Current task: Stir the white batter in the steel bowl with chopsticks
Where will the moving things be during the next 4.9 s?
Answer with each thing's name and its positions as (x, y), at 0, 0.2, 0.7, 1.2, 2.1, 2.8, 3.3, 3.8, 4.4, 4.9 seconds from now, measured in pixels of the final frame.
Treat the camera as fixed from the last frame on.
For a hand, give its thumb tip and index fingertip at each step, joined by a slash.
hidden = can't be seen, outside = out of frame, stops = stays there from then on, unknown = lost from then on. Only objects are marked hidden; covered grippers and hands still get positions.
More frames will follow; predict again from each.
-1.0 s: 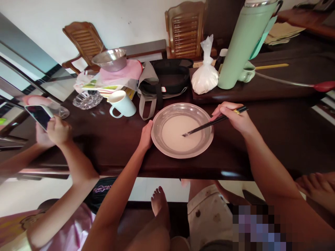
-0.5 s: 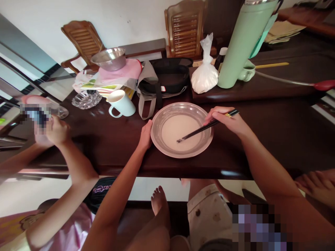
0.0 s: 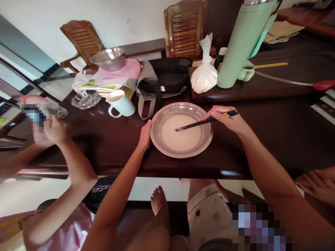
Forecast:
pair of black chopsticks: (206, 121) (212, 125) (205, 122) (216, 123) (204, 124) (210, 122) (206, 119) (216, 119) (206, 119) (215, 120)
right hand: (211, 113)/(206, 120) (214, 111)/(208, 118) (211, 113)/(206, 120) (215, 109)/(209, 116) (211, 112)/(205, 118) (213, 109)/(208, 115) (212, 109)/(208, 116) (217, 106)/(212, 113) (212, 109)/(208, 116) (216, 107)/(211, 114)

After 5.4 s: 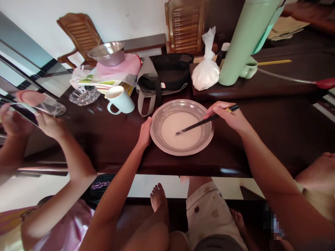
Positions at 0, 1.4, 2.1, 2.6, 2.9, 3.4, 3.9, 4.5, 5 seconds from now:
pair of black chopsticks: (207, 120) (220, 114) (216, 113) (219, 116) (214, 114) (217, 117) (206, 120) (217, 118) (206, 121)
right hand: (215, 107)/(209, 113) (222, 100)/(216, 108) (216, 105)/(211, 111) (219, 103)/(213, 109) (216, 105)/(211, 110) (219, 103)/(213, 110) (213, 108)/(208, 114) (218, 104)/(212, 110) (212, 109)/(207, 115)

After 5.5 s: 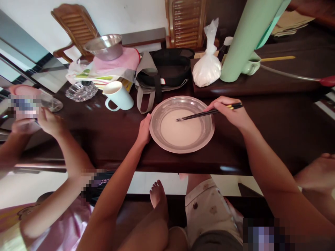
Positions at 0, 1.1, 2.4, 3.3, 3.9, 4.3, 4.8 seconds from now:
pair of black chopsticks: (210, 112) (209, 114) (220, 113) (210, 117) (218, 112) (219, 112) (213, 118)
right hand: (214, 104)/(208, 111) (214, 105)/(209, 111) (221, 99)/(215, 105) (216, 103)/(210, 108) (220, 100)/(213, 105) (220, 100)/(213, 105) (217, 103)/(210, 108)

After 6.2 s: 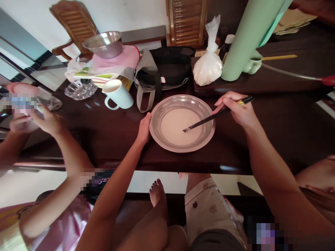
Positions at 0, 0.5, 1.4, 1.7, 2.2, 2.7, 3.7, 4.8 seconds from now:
pair of black chopsticks: (218, 114) (207, 117) (211, 112) (206, 116) (210, 111) (220, 108) (217, 115) (220, 109)
right hand: (219, 100)/(214, 106) (214, 103)/(209, 108) (216, 102)/(212, 105) (212, 105)/(207, 109) (215, 102)/(210, 106) (222, 97)/(216, 102) (220, 100)/(215, 105) (222, 97)/(216, 101)

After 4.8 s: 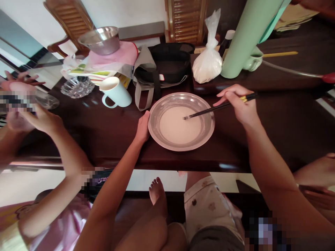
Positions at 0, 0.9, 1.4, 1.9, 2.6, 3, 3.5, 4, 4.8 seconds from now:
pair of black chopsticks: (220, 107) (221, 107) (223, 109) (221, 112) (212, 109) (207, 111) (212, 108) (216, 108) (208, 111)
right hand: (222, 94)/(216, 99) (222, 95)/(216, 100) (224, 94)/(217, 100) (223, 96)/(216, 101) (216, 100)/(211, 105) (213, 102)/(208, 107) (216, 99)/(211, 104) (218, 98)/(213, 103) (212, 102)/(208, 107)

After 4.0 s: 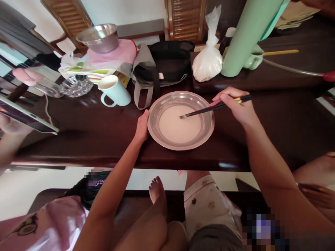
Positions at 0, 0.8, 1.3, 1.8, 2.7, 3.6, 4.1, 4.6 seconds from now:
pair of black chopsticks: (216, 107) (208, 110) (212, 108) (215, 108) (217, 106) (219, 107) (221, 111) (214, 113)
right hand: (218, 96)/(213, 102) (212, 101)/(208, 106) (215, 99)/(210, 104) (218, 97)/(212, 103) (219, 96)/(214, 102) (220, 95)/(215, 101) (221, 96)/(215, 102) (217, 99)/(211, 105)

